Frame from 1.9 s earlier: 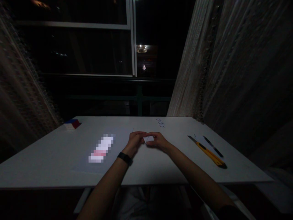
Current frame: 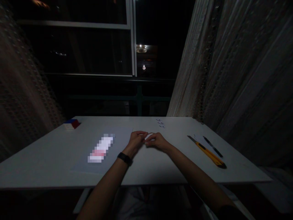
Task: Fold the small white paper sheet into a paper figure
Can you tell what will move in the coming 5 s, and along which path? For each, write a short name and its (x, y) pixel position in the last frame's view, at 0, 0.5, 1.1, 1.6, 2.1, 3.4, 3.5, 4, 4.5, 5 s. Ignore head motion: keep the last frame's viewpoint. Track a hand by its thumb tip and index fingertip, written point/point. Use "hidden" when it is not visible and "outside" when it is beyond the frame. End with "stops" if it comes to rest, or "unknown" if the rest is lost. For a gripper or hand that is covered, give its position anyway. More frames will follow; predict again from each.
right hand: (146, 145)/(145, 142) (147, 146)/(144, 137) (147, 146)/(144, 138) (147, 144)/(145, 140) (147, 142)/(146, 140) (148, 137)/(149, 134) (148, 137)/(149, 133) (148, 138)/(149, 132) (149, 135)/(150, 131) (150, 133)/(152, 130)

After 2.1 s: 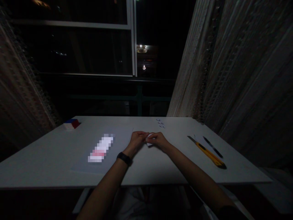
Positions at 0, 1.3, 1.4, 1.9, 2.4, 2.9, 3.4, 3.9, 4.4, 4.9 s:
right hand: (147, 142)/(146, 140) (148, 137)/(149, 134) (148, 137)/(149, 133) (148, 138)/(149, 132) (149, 135)/(151, 131) (150, 133)/(152, 130) (150, 132)/(152, 131) (151, 132)/(153, 132) (150, 133)/(152, 134) (150, 134)/(148, 131)

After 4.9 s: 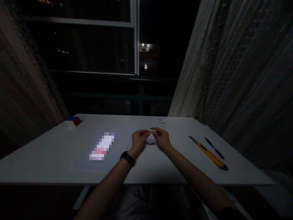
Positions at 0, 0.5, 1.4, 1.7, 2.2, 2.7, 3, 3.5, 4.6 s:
left hand: (151, 133)/(150, 132) (150, 133)/(150, 132) (152, 134)/(150, 133) (153, 135)/(151, 134) (156, 137)/(153, 141) (155, 138)/(153, 141) (155, 136)/(153, 140) (155, 137)/(152, 140) (152, 137)/(151, 138)
right hand: (152, 133)/(150, 130) (152, 133)/(151, 130) (152, 132)/(152, 134) stops

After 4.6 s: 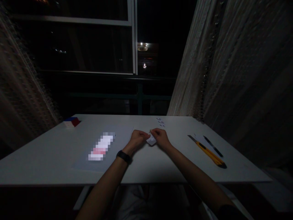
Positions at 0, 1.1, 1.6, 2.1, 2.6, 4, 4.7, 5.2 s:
small folded white paper: (151, 140) (153, 146) (153, 146) (149, 134) (150, 136) (151, 135) (154, 141) (154, 141)
left hand: (151, 136)/(149, 138) (153, 144)/(150, 145) (154, 143)/(152, 141) (148, 131)/(148, 133) (148, 133)/(146, 133) (150, 133)/(148, 133) (154, 137)/(151, 143) (154, 138)/(150, 144)
right hand: (150, 131)/(150, 134) (148, 138)/(150, 139) (147, 139)/(149, 138) (148, 137)/(149, 133) (147, 139)/(148, 132) (150, 138)/(150, 128) (154, 142)/(150, 134) (155, 144)/(150, 136)

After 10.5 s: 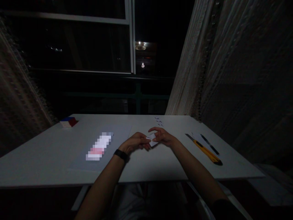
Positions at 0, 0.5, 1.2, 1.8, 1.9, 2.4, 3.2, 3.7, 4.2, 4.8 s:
small folded white paper: (152, 139) (152, 141) (147, 132) (146, 129) (147, 129) (146, 130) (146, 135) (146, 136) (148, 137) (148, 136)
left hand: (152, 141)/(149, 145) (151, 137)/(149, 144) (146, 131)/(144, 130) (149, 134)/(146, 134) (149, 134)/(147, 134) (150, 135)/(148, 136) (148, 131)/(147, 135) (148, 131)/(145, 135) (148, 133)/(147, 137) (150, 133)/(148, 137)
right hand: (155, 142)/(149, 132) (153, 141)/(150, 138) (149, 134)/(150, 129) (148, 135)/(148, 126) (148, 135)/(147, 127) (148, 136)/(147, 126) (150, 134)/(148, 131) (148, 135)/(147, 133) (149, 132)/(150, 133) (149, 132)/(151, 132)

